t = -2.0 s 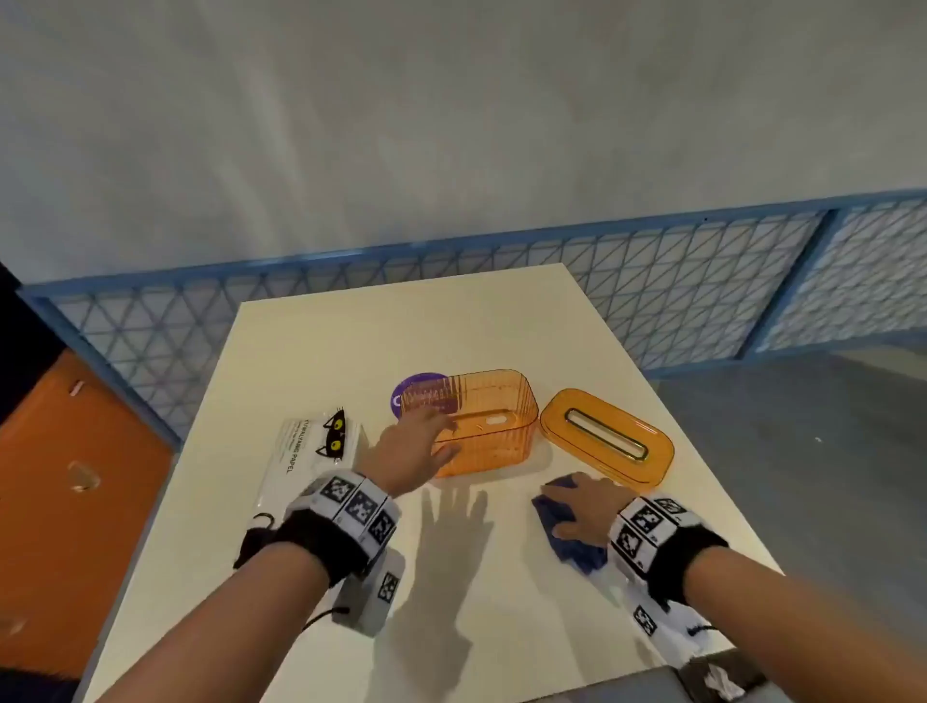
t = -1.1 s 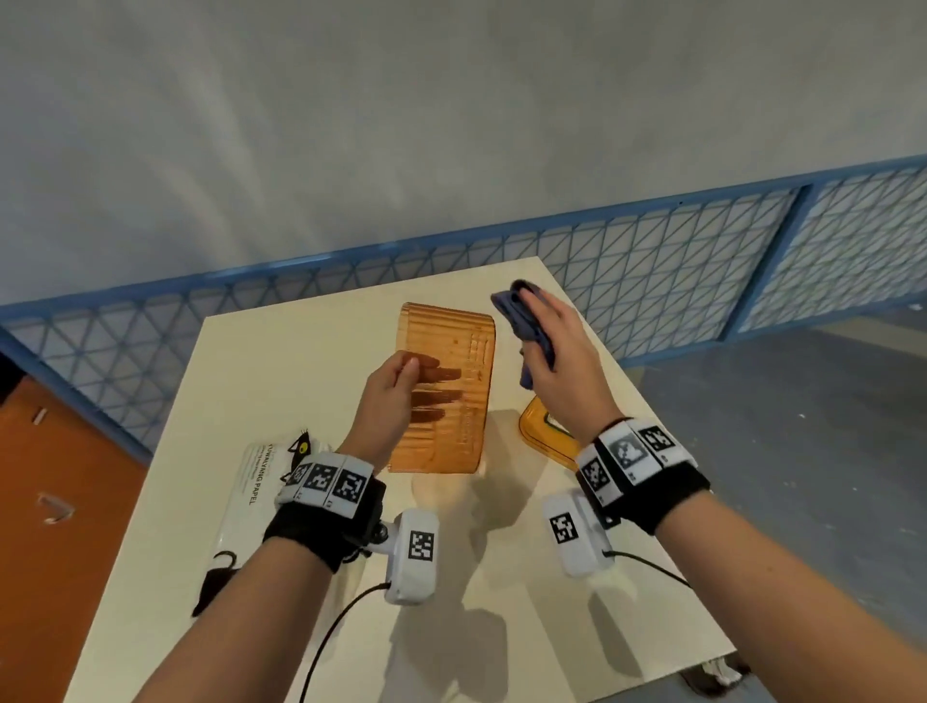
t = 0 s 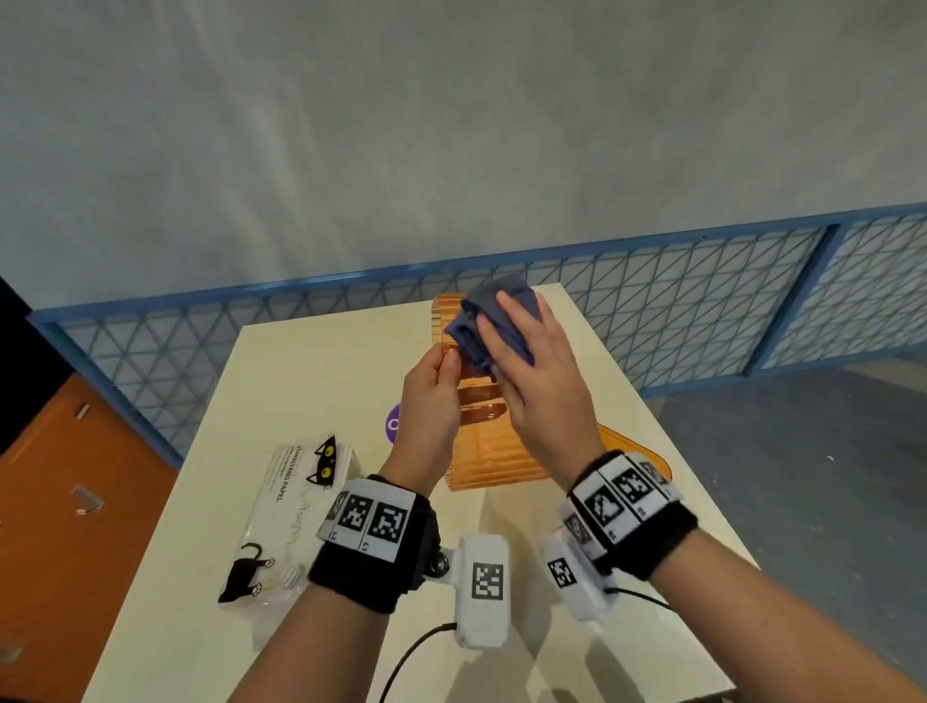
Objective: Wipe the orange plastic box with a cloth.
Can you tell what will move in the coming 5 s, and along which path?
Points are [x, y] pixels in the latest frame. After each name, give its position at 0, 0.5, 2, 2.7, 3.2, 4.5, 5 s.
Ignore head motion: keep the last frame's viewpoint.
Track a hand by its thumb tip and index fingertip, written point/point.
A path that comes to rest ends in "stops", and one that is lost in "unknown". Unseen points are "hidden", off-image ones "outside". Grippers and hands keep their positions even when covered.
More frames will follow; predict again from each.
orange ribbed plastic box: [484, 396] [498, 409] [472, 391] [458, 406] [468, 399] [452, 438] [443, 404]
dark blue cloth: [490, 320] [493, 337] [473, 305] [443, 327] [447, 284] [456, 319] [506, 317]
left hand: [453, 346]/[482, 343] [454, 355]/[484, 363] [473, 375]/[485, 340] [411, 356]/[466, 362] [451, 379]/[483, 352] [459, 413]/[478, 401] [487, 465]/[497, 468]
right hand: [494, 371]/[485, 319] [513, 369]/[485, 322] [499, 316]/[467, 275] [470, 330]/[428, 303] [479, 293]/[437, 254] [480, 337]/[441, 289] [517, 318]/[484, 294]

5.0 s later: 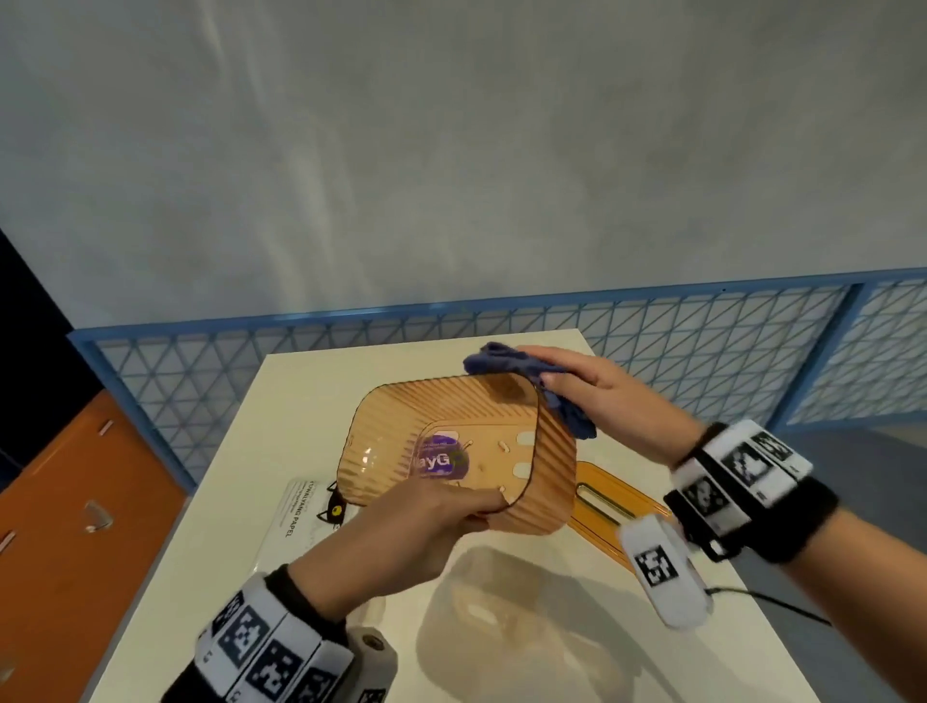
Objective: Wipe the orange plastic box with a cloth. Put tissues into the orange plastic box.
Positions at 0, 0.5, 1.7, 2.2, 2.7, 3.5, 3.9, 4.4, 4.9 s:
orange ribbed plastic box: [459, 452] [481, 508] [471, 519] [470, 527] [482, 523] [482, 523] [482, 523] [482, 523] [472, 525]
dark blue cloth: [527, 377] [545, 461] [566, 584] [533, 595] stops
plastic tissue pack with cat print: [303, 533] [303, 533] [303, 533] [303, 533] [239, 589] [212, 602] [207, 610] [249, 613] [259, 601]
left hand: [502, 521]/[511, 524] [493, 457]/[516, 447] [509, 554]/[525, 549] [431, 510]/[428, 471] [322, 622]/[298, 540] [165, 593]/[193, 578] [187, 596]/[213, 589] [215, 660]/[214, 660] [201, 620]/[204, 594]
right hand: [536, 373]/[506, 349] [564, 528]/[531, 468] [577, 611]/[553, 588] [490, 509]/[471, 489] [374, 556]/[339, 547] [371, 554]/[375, 560] [383, 558]/[383, 566] [392, 564]/[389, 571] [416, 526]/[392, 502]

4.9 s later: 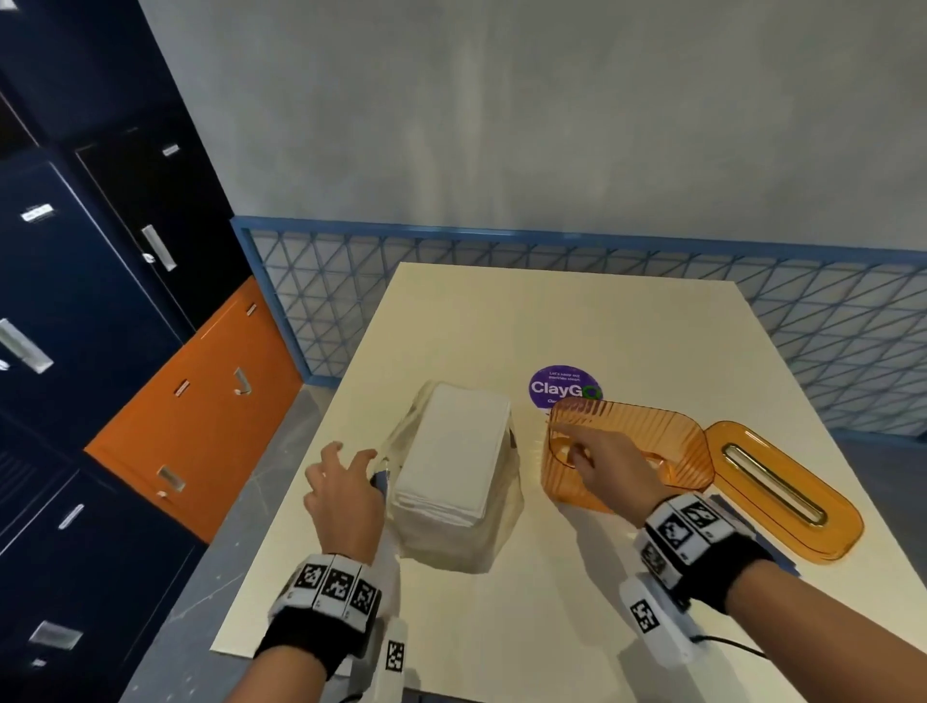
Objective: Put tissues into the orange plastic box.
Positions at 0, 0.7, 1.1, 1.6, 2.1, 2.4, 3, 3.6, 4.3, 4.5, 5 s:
orange ribbed plastic box: [627, 457] [604, 469] stops
bunch of white tissues: hidden hidden [441, 423] [498, 388] [488, 379] [477, 389] [461, 399] [463, 419] [607, 460] [605, 471] [594, 486]
left hand: [370, 479]/[371, 458] [484, 449]/[459, 448] [458, 427]/[458, 436] [478, 429]/[483, 417] [442, 404]/[375, 371] [435, 391]/[430, 372] [420, 397]/[415, 378] [415, 413]/[407, 394] [558, 425]/[552, 420] [556, 424]/[560, 430] [560, 448]/[560, 440]
right hand: [575, 444]/[550, 417] [688, 458]/[679, 452] [683, 448]/[682, 425] [530, 325]/[507, 371] [519, 347]/[502, 335] [525, 352]/[506, 340] [495, 405]/[494, 363] [506, 410]/[510, 387] [666, 439]/[667, 443] [669, 448]/[670, 448] [647, 450]/[638, 446]

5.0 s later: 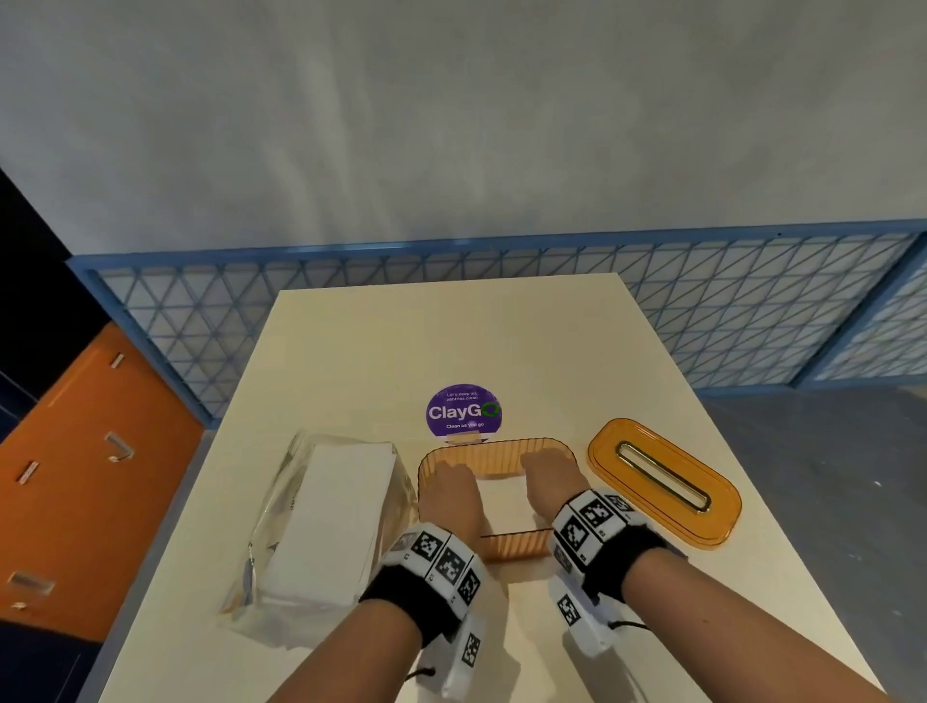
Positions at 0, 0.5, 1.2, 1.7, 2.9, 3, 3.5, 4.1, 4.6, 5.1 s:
bunch of white tissues: hidden hidden [337, 484] [339, 469] [324, 462] [320, 462] [292, 481] [319, 480] [488, 474] [498, 502]
left hand: [452, 486]/[454, 475] [421, 445]/[431, 429] [361, 484]/[346, 488] [334, 474]/[335, 484] [274, 481]/[241, 468] [270, 480]/[233, 466] [253, 507]/[238, 475] [270, 492]/[260, 491] [429, 458]/[418, 466] [443, 500]/[440, 474]
right hand: [538, 472]/[532, 466] [547, 441]/[530, 435] [575, 468]/[562, 438] [572, 463]/[568, 428] [362, 435]/[351, 410] [355, 436]/[341, 410] [364, 459]/[356, 437] [389, 450]/[384, 430] [543, 449]/[538, 443] [542, 477]/[545, 456]

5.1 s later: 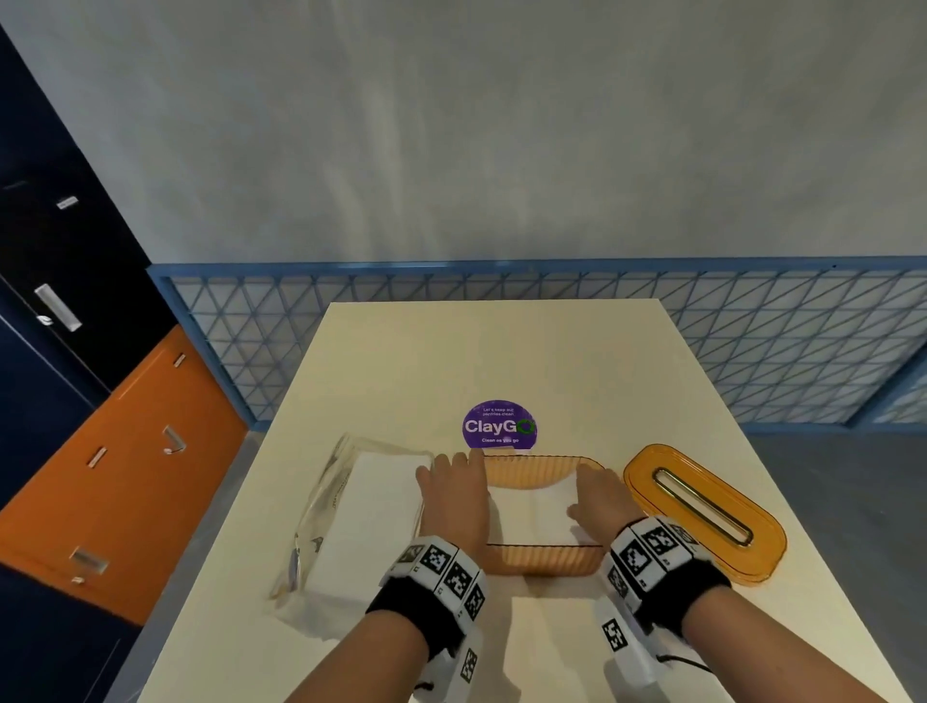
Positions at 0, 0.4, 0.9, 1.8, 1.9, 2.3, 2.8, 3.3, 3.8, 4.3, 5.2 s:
bunch of white tissues: [533, 515] [536, 518] [544, 533] [544, 533] [544, 533] [544, 533] [544, 533] [544, 533] [544, 533] [544, 533] hidden
bunch of white tissues: hidden hidden hidden hidden hidden [378, 485] [430, 436] [561, 441] [532, 431] [541, 460] [550, 537]
left hand: [478, 510]/[477, 483] [518, 514]/[507, 501] [426, 468]/[425, 454] [396, 520]/[400, 501] [390, 519]/[393, 499] [381, 496]/[372, 510] [408, 445]/[404, 462] [542, 483]/[517, 449] [469, 436]/[467, 410] [471, 442]/[464, 430] [502, 526]/[499, 501]
right hand: [577, 495]/[580, 475] [568, 518]/[561, 505] [615, 465]/[612, 434] [623, 493]/[611, 488] [625, 493]/[613, 488] [621, 509]/[612, 496] [578, 437]/[564, 439] [564, 421]/[552, 403] [579, 408]/[567, 388] [574, 438]/[575, 416] [585, 507]/[564, 487]

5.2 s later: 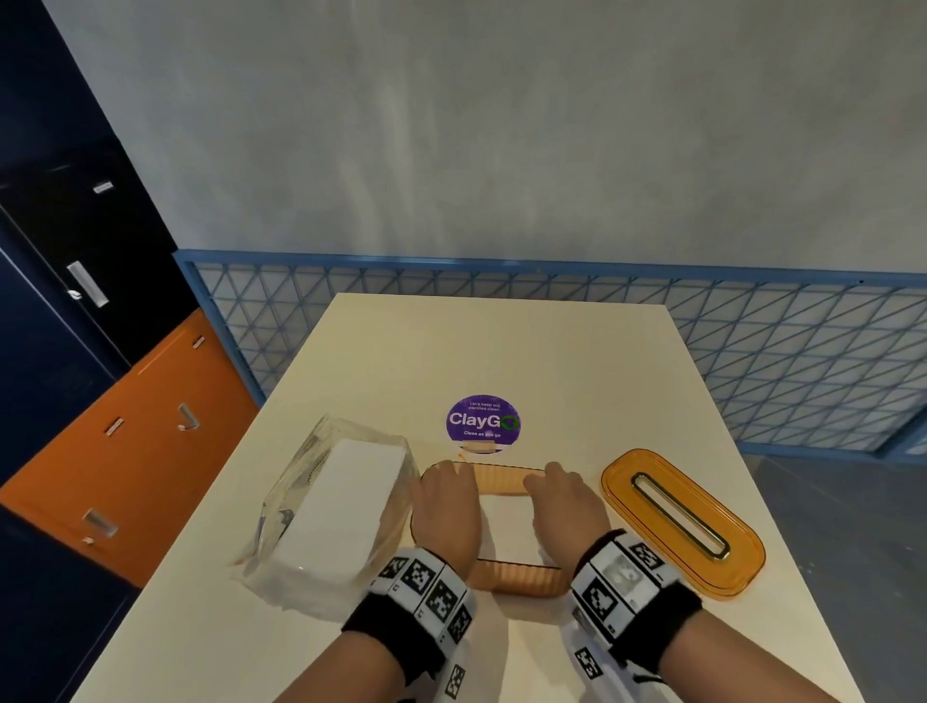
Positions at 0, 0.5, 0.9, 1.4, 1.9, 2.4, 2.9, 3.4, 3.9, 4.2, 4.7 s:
bunch of white tissues: hidden hidden hidden hidden hidden hidden [349, 468] [484, 444] [483, 430] [496, 469] [503, 525]
left hand: [462, 513]/[463, 489] [475, 490]/[478, 469] [396, 490]/[360, 481] [380, 490]/[358, 490] [377, 492]/[370, 481] [368, 488]/[363, 477] [354, 490]/[353, 468] [452, 480]/[469, 446] [411, 418]/[410, 424] [432, 453]/[406, 418] [450, 495]/[453, 433]
right hand: [546, 501]/[530, 481] [532, 510]/[520, 498] [576, 495]/[563, 461] [579, 495]/[565, 459] [579, 496]/[564, 458] [579, 496]/[562, 458] [575, 496]/[561, 460] [488, 410]/[480, 419] [536, 413]/[543, 358] [552, 450]/[564, 396] [548, 520]/[537, 445]

